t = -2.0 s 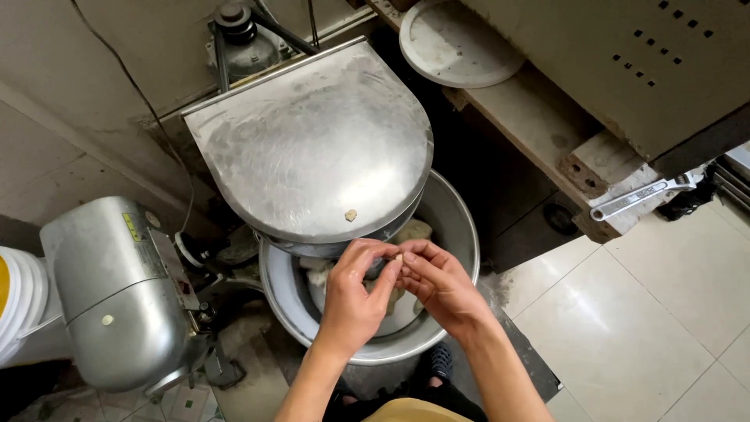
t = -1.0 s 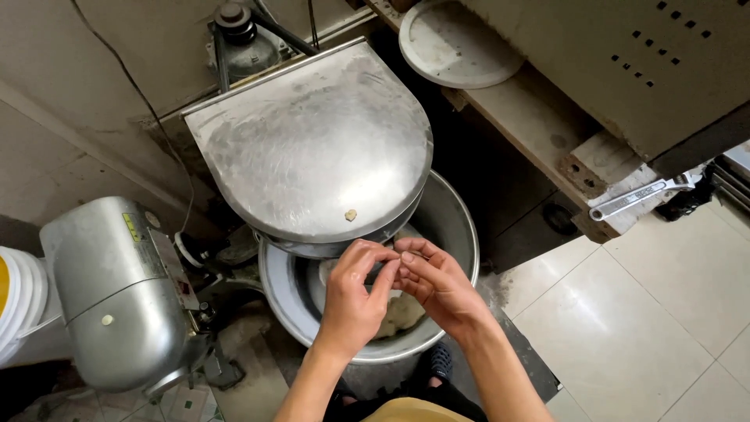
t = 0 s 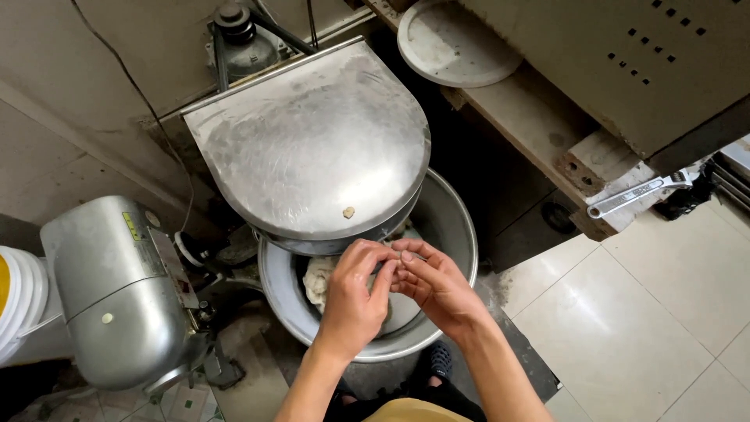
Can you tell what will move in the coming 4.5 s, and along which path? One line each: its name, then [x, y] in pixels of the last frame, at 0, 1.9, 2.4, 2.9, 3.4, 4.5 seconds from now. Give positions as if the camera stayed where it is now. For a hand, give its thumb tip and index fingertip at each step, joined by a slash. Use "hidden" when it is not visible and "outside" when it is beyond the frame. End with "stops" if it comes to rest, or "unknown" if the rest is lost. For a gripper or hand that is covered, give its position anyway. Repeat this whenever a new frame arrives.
small pale dough piece: [397, 258] hidden [448, 305] [410, 316] [324, 310] hidden

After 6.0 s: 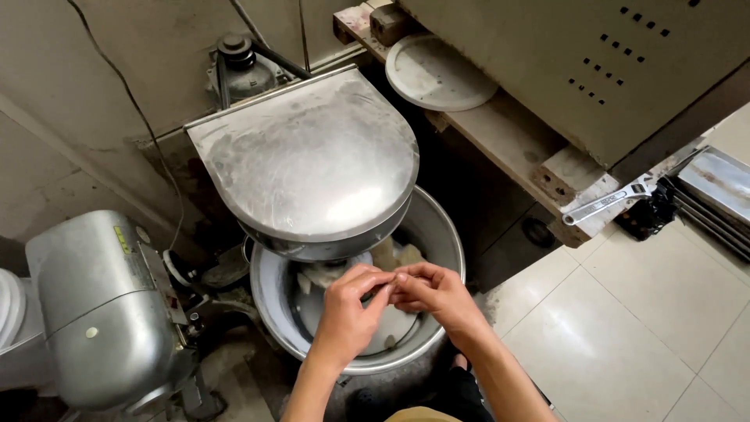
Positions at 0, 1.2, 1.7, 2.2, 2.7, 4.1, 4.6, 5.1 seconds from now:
small tan dough scrap: [395, 278] [396, 285] [394, 284] [391, 282] [399, 283] [398, 262] stops
left hand: [393, 285]/[399, 277] [394, 285]/[399, 285] [392, 285]/[396, 285] [389, 281]/[392, 282] [400, 289]/[406, 275] [392, 262]/[395, 260] stops
right hand: [397, 278]/[391, 278] [397, 286]/[394, 287] [396, 284]/[390, 284] [391, 284]/[389, 284] [400, 285]/[398, 288] [400, 263]/[394, 262] [402, 257]/[393, 258] [402, 260]/[399, 262]

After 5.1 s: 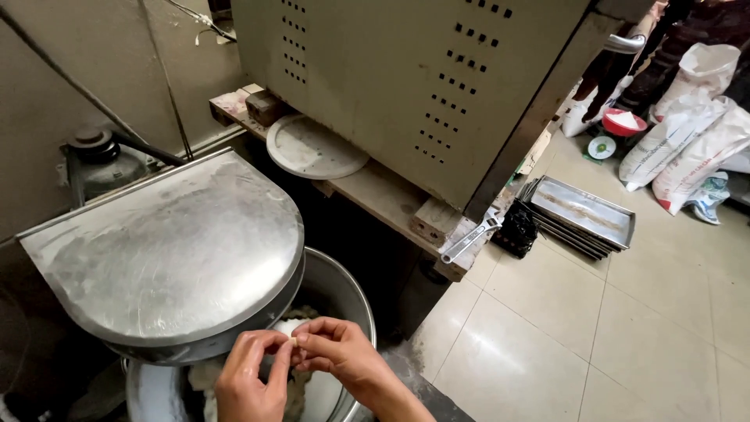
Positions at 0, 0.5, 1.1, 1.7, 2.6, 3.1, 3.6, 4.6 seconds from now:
small tan dough scrap: [293, 340] [302, 344] [301, 344] [298, 344] [301, 346] [308, 346] [309, 349] [312, 353]
left hand: [288, 341]/[289, 340] [295, 350]/[298, 351] [291, 354]/[297, 343] [292, 350]/[295, 351] [293, 352]/[299, 350] [305, 354]/[305, 350] [302, 355]/[308, 345] [306, 357]/[310, 355]
right hand: [296, 336]/[295, 338] [304, 341]/[301, 332] [303, 341]/[300, 342] [303, 343]/[299, 345] [307, 344]/[304, 348] [312, 341]/[304, 342] [313, 344]/[309, 345] [318, 344]/[315, 348]

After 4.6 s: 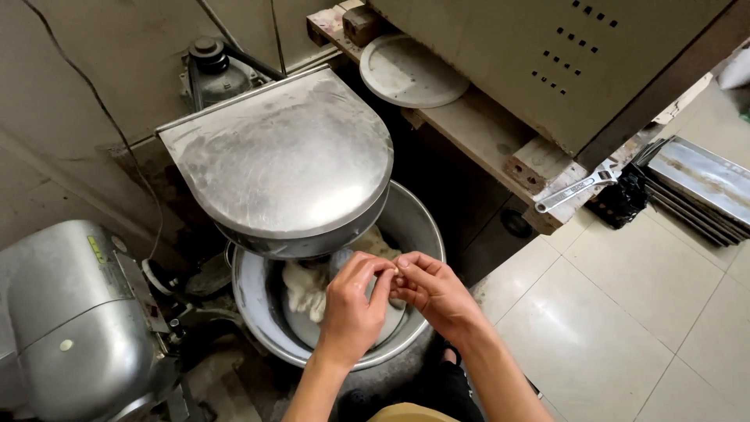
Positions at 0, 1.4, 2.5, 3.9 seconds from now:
right hand: [399, 263]/[395, 267] [400, 266]/[394, 257] [395, 264]/[387, 255] [391, 263]/[385, 252]

